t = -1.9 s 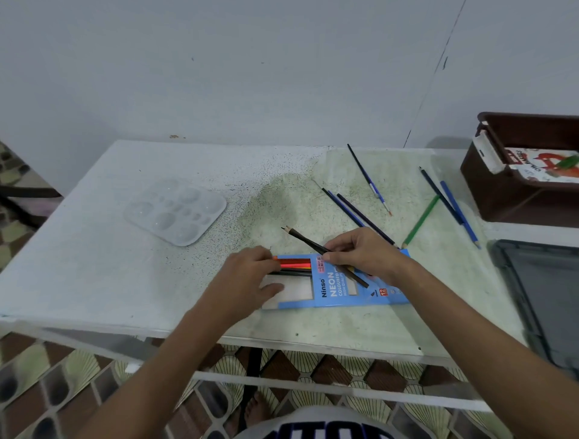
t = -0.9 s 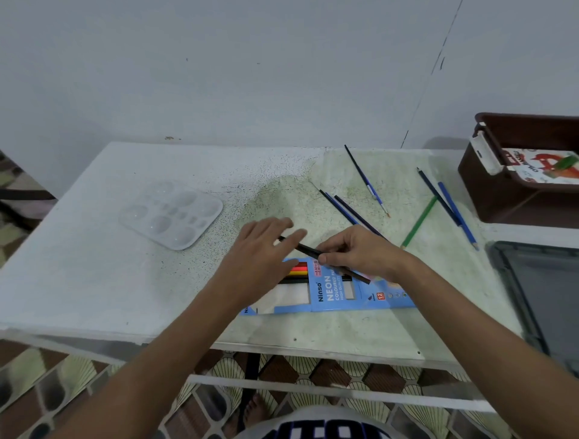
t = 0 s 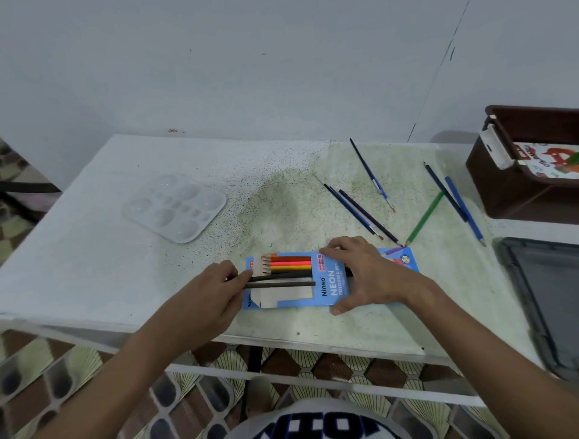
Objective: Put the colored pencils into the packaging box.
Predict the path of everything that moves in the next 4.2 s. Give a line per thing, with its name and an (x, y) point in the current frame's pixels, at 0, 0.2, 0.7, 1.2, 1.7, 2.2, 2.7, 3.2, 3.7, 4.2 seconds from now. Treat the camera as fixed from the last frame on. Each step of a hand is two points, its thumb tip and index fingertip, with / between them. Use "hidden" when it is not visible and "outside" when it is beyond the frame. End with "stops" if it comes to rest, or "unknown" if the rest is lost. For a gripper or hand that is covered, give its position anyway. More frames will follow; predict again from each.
blue colored pencil box: (333, 278) (333, 280) (338, 290) (343, 286) (341, 285) (341, 285) (343, 284) (345, 281) stops
pair of black and brown pencils: (273, 281) (271, 283) (305, 287) (304, 283) (308, 288) (310, 289) (313, 277) (315, 277) (316, 282) (320, 276)
left hand: (245, 289)/(251, 273) (230, 297)/(243, 278) (277, 302)/(288, 291) (267, 282)/(265, 248) (275, 291)/(278, 288) (290, 294)/(292, 292) (294, 285)/(302, 274) (288, 289)/(299, 280) (296, 287)/(291, 279) (315, 255)/(304, 251)
right hand: (329, 311)/(318, 246) (328, 309)/(318, 253) (328, 323)/(324, 263) (336, 316)/(331, 260) (334, 315)/(328, 261) (334, 315)/(328, 261) (335, 314)/(330, 260) (340, 311)/(333, 257) (339, 310)/(334, 255) (350, 275)/(350, 244)

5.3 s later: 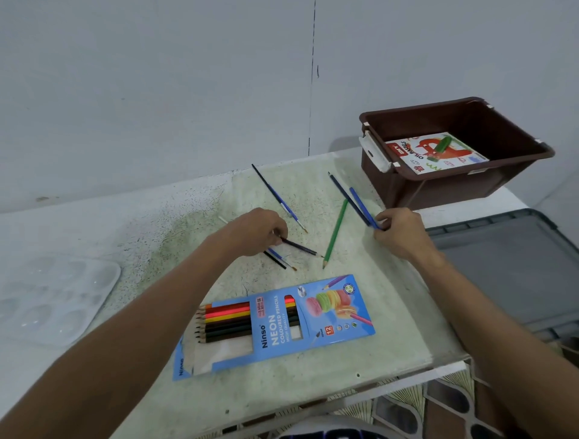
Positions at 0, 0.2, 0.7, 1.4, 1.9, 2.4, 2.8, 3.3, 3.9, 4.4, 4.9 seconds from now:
dark purple pencil: (291, 243) (298, 227) (317, 234) (337, 245) (274, 173) (249, 225) (249, 228) (200, 275) (167, 356) (206, 357) (222, 356)
green pencil: (336, 233) (336, 233) (336, 233) (329, 234) (276, 170) (247, 242) (251, 248) (221, 284) (203, 344) (216, 344) (234, 342)
blue pencil: (366, 212) (373, 207) (364, 204) (354, 193) (345, 173) (351, 195) (359, 221) (304, 267) (280, 318) (286, 325) (290, 323)
dark navy pencil: (349, 199) (349, 199) (349, 199) (349, 199) (349, 199) (346, 198) (349, 203) (289, 244) (257, 301) (260, 308) (258, 307)
left hand: (280, 238)/(284, 237) (287, 224)/(293, 221) (305, 228)/(314, 230) (320, 232)/(337, 236) (261, 177)/(266, 172) (261, 226)/(252, 227) (258, 230)/(252, 231) (211, 270)/(211, 272) (181, 335)/(184, 353) (216, 351)/(189, 333) (214, 355)/(215, 352)
right hand: (379, 230)/(377, 220) (383, 225)/(380, 217) (375, 216)/(368, 207) (364, 196)/(350, 198) (345, 165)/(341, 162) (344, 188)/(343, 185) (345, 205)/(348, 203) (280, 246)/(278, 238) (245, 311)/(240, 305) (255, 321)/(245, 297) (259, 320)/(252, 303)

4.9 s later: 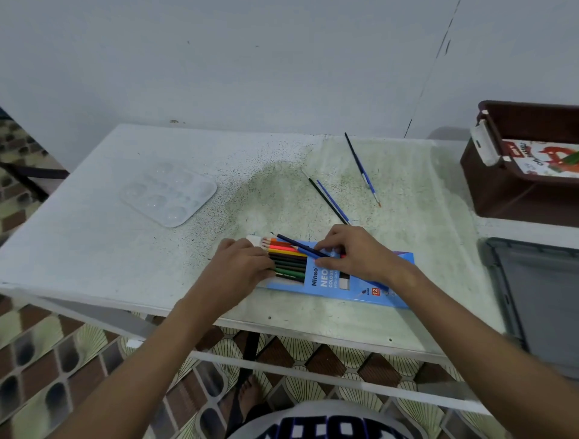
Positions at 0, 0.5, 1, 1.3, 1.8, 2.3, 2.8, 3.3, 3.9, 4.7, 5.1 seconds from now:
dark purple pencil: (279, 274) (280, 276) (284, 280) (293, 277) (293, 277) (293, 277) hidden hidden hidden hidden hidden
blue pencil: (343, 269) (343, 269) (343, 266) (342, 265) (337, 264) (294, 263) (261, 272) (281, 276) (285, 277) stops
dark navy pencil: (317, 252) (317, 251) (317, 251) (316, 252) (327, 258) (280, 258) (252, 268) (276, 270) (283, 273) (285, 273) (290, 274)
left hand: (272, 272)/(272, 271) (263, 270)/(272, 266) (263, 275)/(269, 272) (283, 270)/(284, 272) (321, 260)/(325, 250) (267, 247)/(273, 248) (235, 261)/(249, 255) (255, 277)/(265, 269) (256, 267)/(273, 267) (253, 275)/(259, 271) (252, 277)/(262, 261)
right hand: (315, 261)/(312, 246) (315, 261)/(313, 247) (316, 259)/(315, 247) (318, 262)/(316, 247) (332, 277)/(333, 246) (321, 297)/(320, 236) (316, 290)/(316, 234) (316, 291)/(315, 235) (317, 291)/(317, 235) (317, 291)/(317, 236) (317, 293)/(318, 239)

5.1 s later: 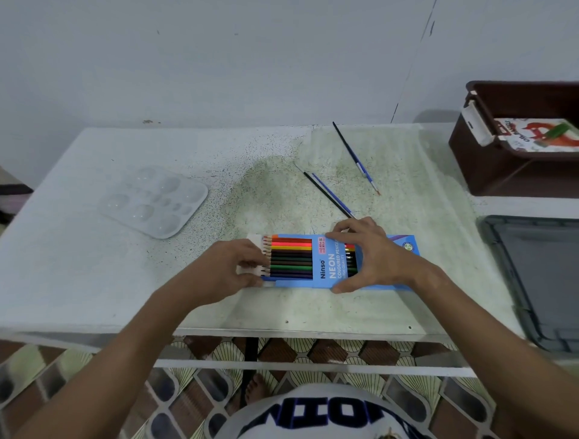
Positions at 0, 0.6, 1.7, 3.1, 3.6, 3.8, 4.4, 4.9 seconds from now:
blue colored pencil box: (330, 262) (331, 262) (321, 255) (311, 243) (292, 222) (296, 225) (481, 112) (550, 120)
left hand: (263, 281)/(271, 264) (267, 273)/(271, 264) (267, 258)/(251, 247) (269, 241)/(263, 213) (248, 209)/(247, 186) (249, 220)/(254, 186) (427, 132)/(424, 76) (526, 128)/(508, 100)
right hand: (332, 290)/(324, 235) (331, 289)/(324, 234) (312, 283)/(311, 233) (275, 264)/(285, 215) (310, 261)/(330, 199) (320, 263)/(338, 214) (546, 151)/outside outside

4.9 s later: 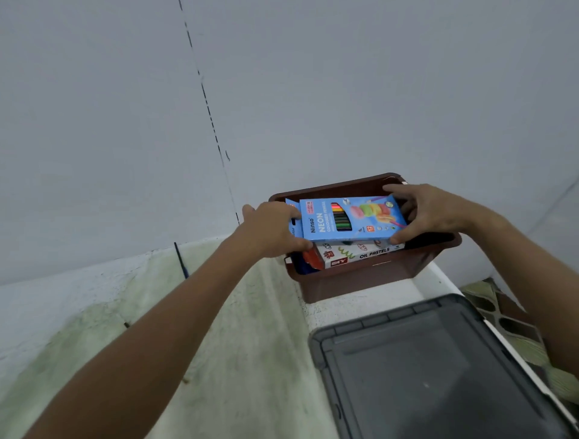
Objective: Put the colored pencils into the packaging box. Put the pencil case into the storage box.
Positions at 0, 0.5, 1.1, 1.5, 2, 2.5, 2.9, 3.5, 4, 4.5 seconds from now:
blue colored pencil box: (347, 218) (351, 244) (353, 247) (355, 240) stops
white paint palette: outside outside outside outside outside outside outside (40, 370) (56, 423) (51, 425)
left hand: (314, 241)/(301, 212) (325, 263)/(313, 231) (326, 261)/(315, 235) (322, 247)/(310, 210) (37, 355)/(34, 323) outside outside outside outside outside
right hand: (390, 243)/(381, 188) (393, 248)/(378, 213) (395, 250)/(379, 218) (359, 241)/(354, 206) (44, 362)/(56, 322) outside outside (45, 400)/(34, 394) outside/(67, 425) (101, 407)/(112, 382)

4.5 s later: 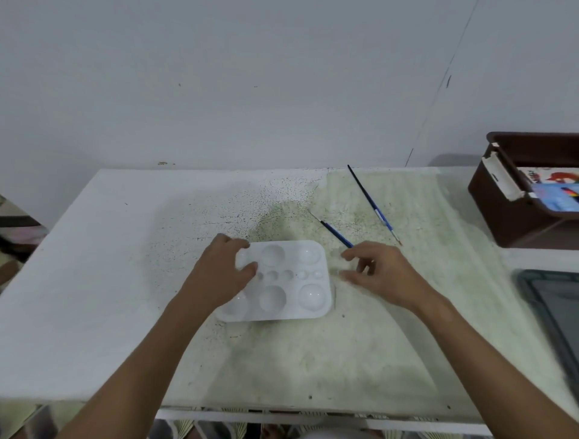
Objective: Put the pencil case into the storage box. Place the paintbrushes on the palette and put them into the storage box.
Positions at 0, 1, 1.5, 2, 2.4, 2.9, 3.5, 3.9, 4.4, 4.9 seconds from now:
pair of black and blue paintbrushes: (375, 205) (378, 211) (409, 241) (441, 256) (462, 267) (464, 273) (363, 267) (308, 272) (297, 279) (296, 282)
black paintbrush: (343, 241) (346, 255) (352, 255) (379, 230) (370, 247) (358, 249) (251, 250) (264, 303) (265, 297) (272, 294)
blue paintbrush: (346, 241) (351, 263) (352, 272) (388, 273) (388, 273) (387, 272) (264, 218) (242, 275) (258, 273) (262, 279)
left hand: (255, 260)/(248, 241) (337, 228)/(329, 226) (353, 234)/(348, 237) (392, 222)/(394, 222) (373, 251)/(378, 254) (364, 252)/(368, 254) (259, 230)/(259, 229) (253, 287)/(245, 285) (241, 290)/(237, 270) (250, 282)/(252, 263)
right hand: (339, 274)/(341, 260) (390, 222)/(377, 219) (399, 238)/(402, 241) (419, 238)/(419, 247) (434, 246)/(432, 248) (433, 255)/(431, 256) (339, 249)/(335, 249) (277, 263)/(272, 262) (280, 297)/(287, 267) (289, 297)/(293, 287)

